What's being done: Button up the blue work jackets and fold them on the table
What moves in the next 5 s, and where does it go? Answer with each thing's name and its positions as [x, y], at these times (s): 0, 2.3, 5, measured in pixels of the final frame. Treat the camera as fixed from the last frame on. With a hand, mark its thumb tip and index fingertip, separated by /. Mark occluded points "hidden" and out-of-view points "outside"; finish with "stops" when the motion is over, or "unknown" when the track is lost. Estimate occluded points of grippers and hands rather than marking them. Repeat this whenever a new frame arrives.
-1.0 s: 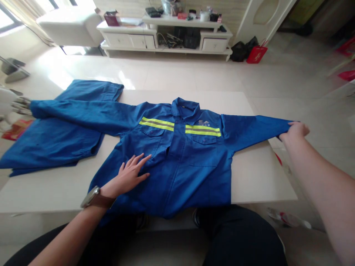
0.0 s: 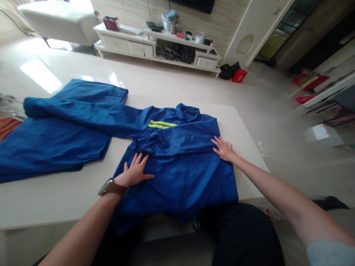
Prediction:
blue work jacket with chest pockets and yellow stripes: [179, 161] [180, 160] [180, 192]
left hand: [153, 175]/[149, 154] [145, 90]/[140, 88] unknown
right hand: [213, 148]/[211, 140] [215, 182]/[208, 170] [217, 194]/[216, 175]

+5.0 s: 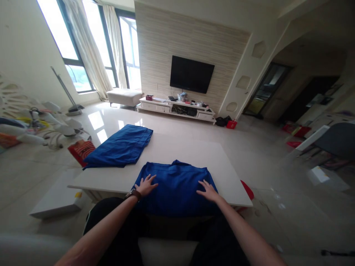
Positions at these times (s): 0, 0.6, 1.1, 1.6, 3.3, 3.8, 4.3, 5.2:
blue work jacket with chest pockets and yellow stripes: [176, 188] [179, 171] [188, 162] [199, 173] hidden [216, 160] stops
right hand: [198, 189]/[200, 180] [195, 178]/[197, 172] [199, 170]/[203, 167] [196, 193]/[201, 184] unknown

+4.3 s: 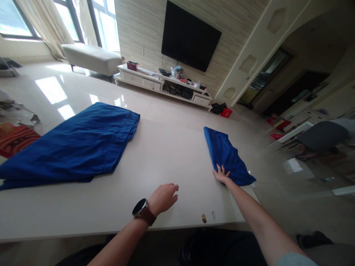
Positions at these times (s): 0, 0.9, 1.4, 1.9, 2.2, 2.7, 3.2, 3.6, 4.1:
blue work jacket with waist pockets and yellow stripe: [83, 144] [83, 144] [83, 144] [83, 144] [83, 144] [80, 161] [76, 162] [89, 148] [103, 148]
left hand: [176, 195]/[178, 193] [176, 199]/[178, 197] [175, 195]/[177, 193] [141, 165]/[147, 162] [133, 162]/[140, 159] [133, 165]/[139, 163] [134, 163]/[141, 162] [137, 164]/[143, 162] [140, 165]/[145, 164]
right hand: [214, 169]/[218, 165] [213, 172]/[218, 167] [206, 169]/[208, 163] [112, 180]/[107, 166] [111, 171]/[114, 171] [120, 192]/[125, 189] [64, 211]/[67, 189] [87, 186]/[88, 171] [95, 187]/[98, 170]

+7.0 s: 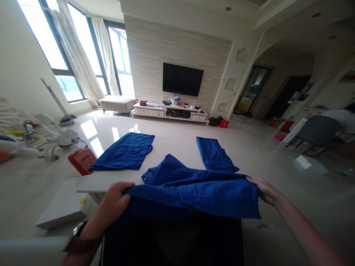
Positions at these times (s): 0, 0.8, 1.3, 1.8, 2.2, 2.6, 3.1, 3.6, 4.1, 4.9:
blue work jacket with waist pockets and yellow stripe: [186, 191] [172, 215] [172, 155] [185, 25] [168, 158] [169, 170] [168, 173] [171, 174] stops
left hand: [130, 193]/[138, 189] [114, 219]/[119, 198] [133, 109]/[132, 113] outside [135, 166]/[142, 161] [135, 192]/[141, 192] unknown
right hand: [244, 176]/[242, 179] [232, 219]/[223, 212] unknown

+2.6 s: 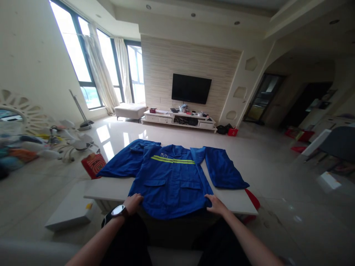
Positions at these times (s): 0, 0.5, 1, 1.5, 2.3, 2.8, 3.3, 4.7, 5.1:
right hand: [209, 209]/[204, 198] [204, 207]/[204, 204] [197, 162]/[197, 163] [194, 151]/[193, 151] [179, 155]/[179, 153] [199, 139]/[198, 139] [246, 170]/[245, 174] [229, 240]/[234, 227] [229, 241]/[234, 228]

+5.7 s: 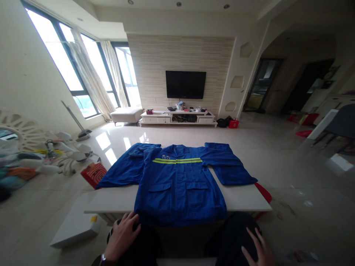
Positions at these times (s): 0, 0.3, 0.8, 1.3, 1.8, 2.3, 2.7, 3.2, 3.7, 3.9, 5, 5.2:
left hand: [139, 224]/[141, 221] [135, 226]/[136, 220] [135, 223]/[136, 220] [133, 220]/[132, 222] [134, 220]/[133, 222] [133, 222]/[133, 219] [135, 221]/[132, 227] [132, 222]/[132, 223] [127, 227]/[127, 228] [129, 226]/[131, 222] [131, 218]/[132, 219] [130, 218]/[130, 225]

